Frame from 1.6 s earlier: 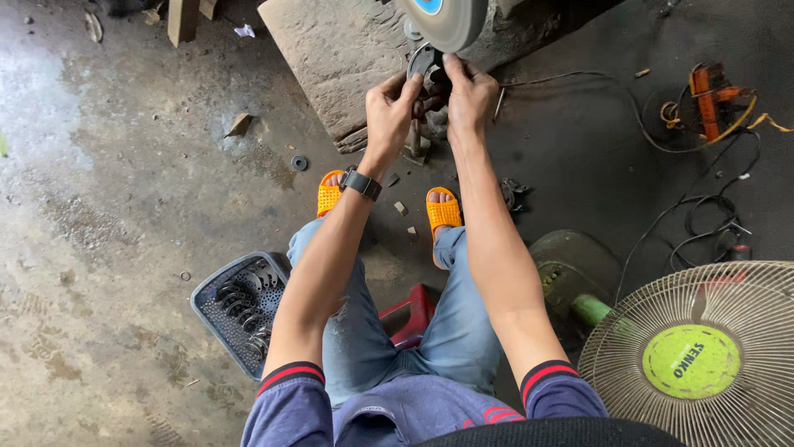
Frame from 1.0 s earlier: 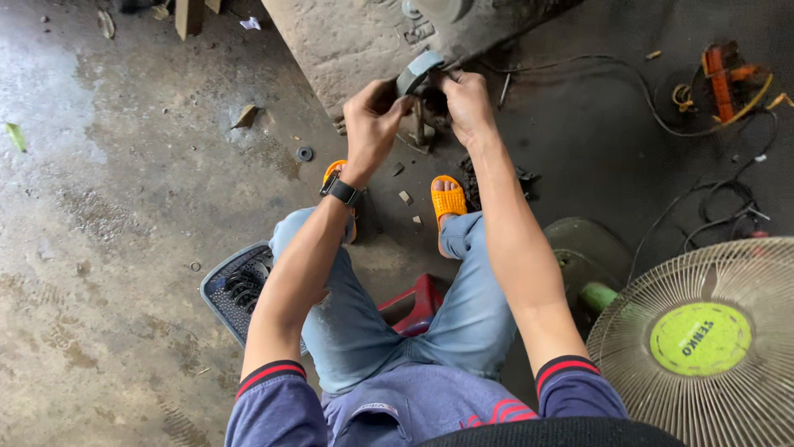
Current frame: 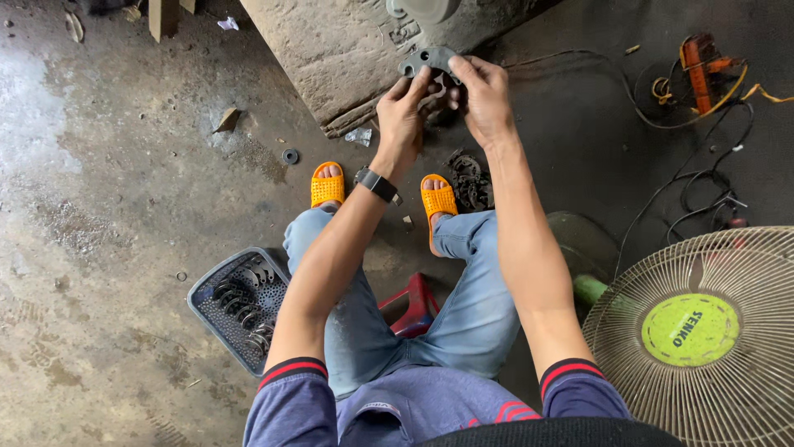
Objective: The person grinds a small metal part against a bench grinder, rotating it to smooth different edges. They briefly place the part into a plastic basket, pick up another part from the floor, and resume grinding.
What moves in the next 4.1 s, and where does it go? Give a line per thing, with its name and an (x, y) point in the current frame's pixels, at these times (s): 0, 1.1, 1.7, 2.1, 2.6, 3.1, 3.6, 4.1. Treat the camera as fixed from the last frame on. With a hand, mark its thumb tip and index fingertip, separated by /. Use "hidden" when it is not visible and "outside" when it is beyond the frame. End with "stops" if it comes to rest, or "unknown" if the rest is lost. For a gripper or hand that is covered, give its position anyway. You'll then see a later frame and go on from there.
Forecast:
stack of curved metal plates with polished edge: (429, 60) (429, 34) (450, 34) (414, 77) (425, 40) (409, 30) (437, 31) (442, 34)
left hand: (428, 70)/(430, 76) (430, 43)/(430, 59) (448, 36)/(442, 59) (410, 86)/(419, 78) (422, 51)/(424, 52) (408, 40)/(411, 49) (432, 37)/(431, 47) (434, 41)/(428, 60)
right hand: (451, 60)/(443, 70) (452, 38)/(446, 53) (467, 50)/(458, 53) (415, 112)/(410, 94) (447, 46)/(447, 63) (433, 32)/(431, 47) (453, 42)/(449, 60) (458, 49)/(452, 69)

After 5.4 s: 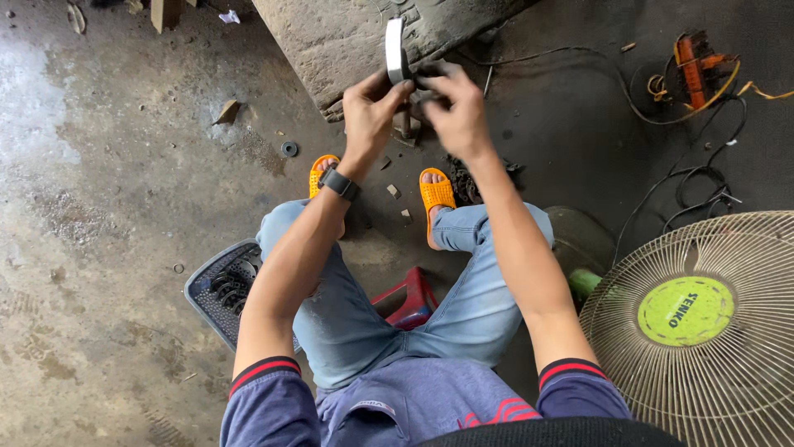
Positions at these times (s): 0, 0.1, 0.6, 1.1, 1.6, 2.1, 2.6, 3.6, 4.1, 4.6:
stack of curved metal plates with polished edge: (396, 51) (402, 46) (422, 54) (422, 27) (397, 35) (386, 171) (385, 261) (372, 354) (234, 376) (277, 323)
left hand: (411, 84)/(406, 66) (410, 86)/(408, 62) (405, 73)/(396, 43) (402, 41)/(398, 40) (386, 64)/(388, 51) (389, 207)/(384, 187) (398, 297)/(391, 276) (370, 400)/(374, 363) (255, 388)/(243, 386) (286, 334)/(278, 333)
right hand: (427, 100)/(417, 73) (441, 77)/(431, 70) (435, 54)/(437, 45) (435, 32)/(437, 32) (410, 34)/(406, 33) (379, 152)/(380, 157) (377, 246)/(369, 246) (380, 332)/(383, 324) (387, 263)/(392, 268) (398, 257)/(394, 250)

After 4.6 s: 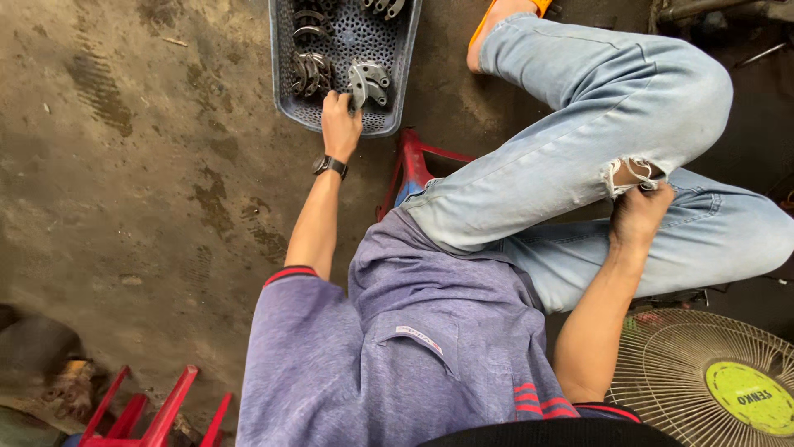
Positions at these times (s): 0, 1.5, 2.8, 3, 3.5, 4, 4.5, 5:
stack of dark curved metal plates: hidden hidden hidden hidden hidden (680, 169) (655, 180) (626, 180)
left hand: (357, 108)/(350, 100) (619, 45)/(627, 17) (776, 132)/outside (764, 133)/(792, 108) (757, 132)/(780, 102) (756, 144)/(779, 114) (752, 149)/(777, 125) (746, 142)/(765, 114)
right hand: (616, 168)/(623, 159) (581, 183)/(578, 170) (668, 123)/(640, 138) (650, 153)/(645, 159) (646, 128)/(652, 123) (700, 172)/(692, 167) (672, 177)/(665, 179) (624, 176)/(623, 180)

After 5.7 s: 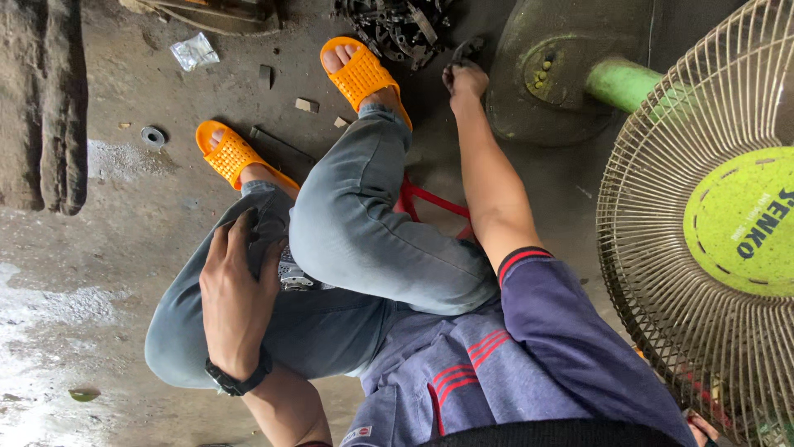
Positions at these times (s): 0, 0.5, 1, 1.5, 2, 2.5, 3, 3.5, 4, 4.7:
stack of dark curved metal plates: (460, 60) (448, 37) (441, 46) (394, 248) outside outside outside outside outside outside
left hand: (274, 246)/(249, 209) (280, 245)/(256, 208) (278, 247)/(253, 212) (271, 273)/(219, 262) (201, 410)/(181, 399) outside outside outside outside outside
right hand: (452, 65)/(453, 63) (440, 37)/(446, 27) (447, 26)/(453, 46) (372, 247)/(392, 247) outside outside outside outside outside outside

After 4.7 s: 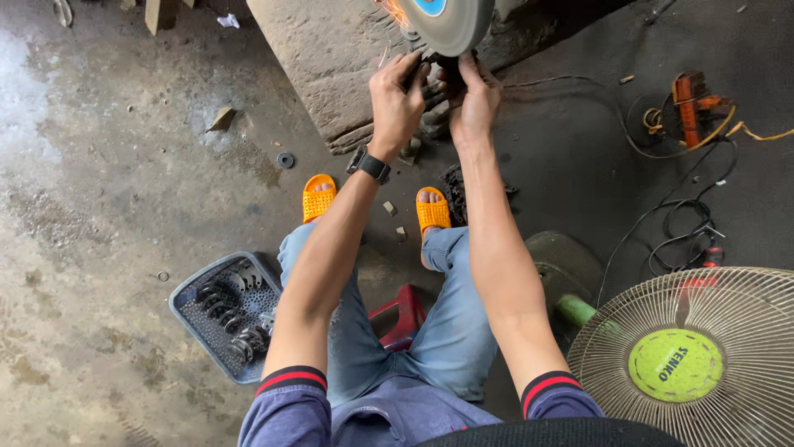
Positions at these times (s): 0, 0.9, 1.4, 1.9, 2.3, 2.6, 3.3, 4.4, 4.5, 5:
stack of dark curved metal plates: (437, 57) (418, 63) (422, 57) (422, 56) (435, 60) (429, 55) (414, 58) (435, 74) (431, 76) (435, 88)
left hand: (427, 66)/(427, 58) (395, 87)/(398, 84) (412, 78)/(410, 90) (410, 77)/(412, 70) (426, 75)/(426, 74) (421, 75)/(420, 64) (403, 81)/(403, 80) (415, 131)/(405, 139) (432, 191)/(424, 180) (475, 425)/(453, 406)
right hand: (460, 52)/(451, 50) (432, 66)/(423, 67) (442, 51)/(437, 62) (443, 53)/(434, 55) (455, 52)/(448, 57) (450, 53)/(443, 51) (432, 56)/(427, 63) (448, 67)/(444, 79) (444, 70)/(437, 77) (452, 78)/(445, 78)

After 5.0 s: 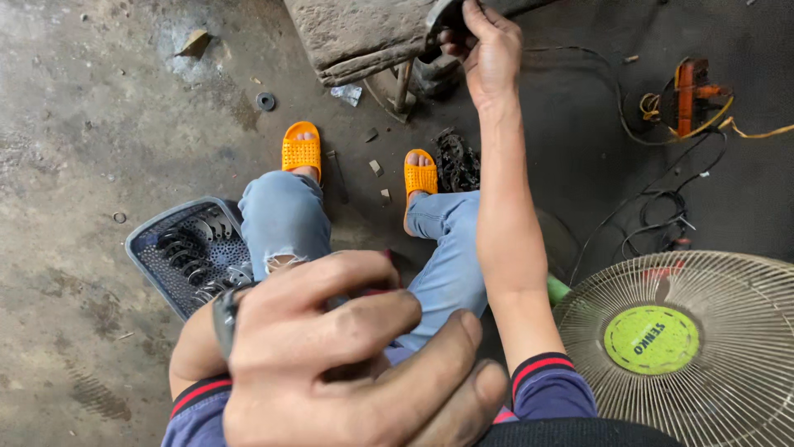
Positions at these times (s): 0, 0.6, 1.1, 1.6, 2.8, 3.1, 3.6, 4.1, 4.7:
stack of dark curved metal plates: (444, 15) outside outside outside outside outside outside outside outside
left hand: (506, 350)/(477, 329) (422, 54)/(409, 20) (421, 8)/(425, 13) outside/(406, 13) outside outside (401, 5)/(399, 7) outside/(398, 10) outside
right hand: (466, 4)/(457, 4) outside outside outside outside outside outside outside outside

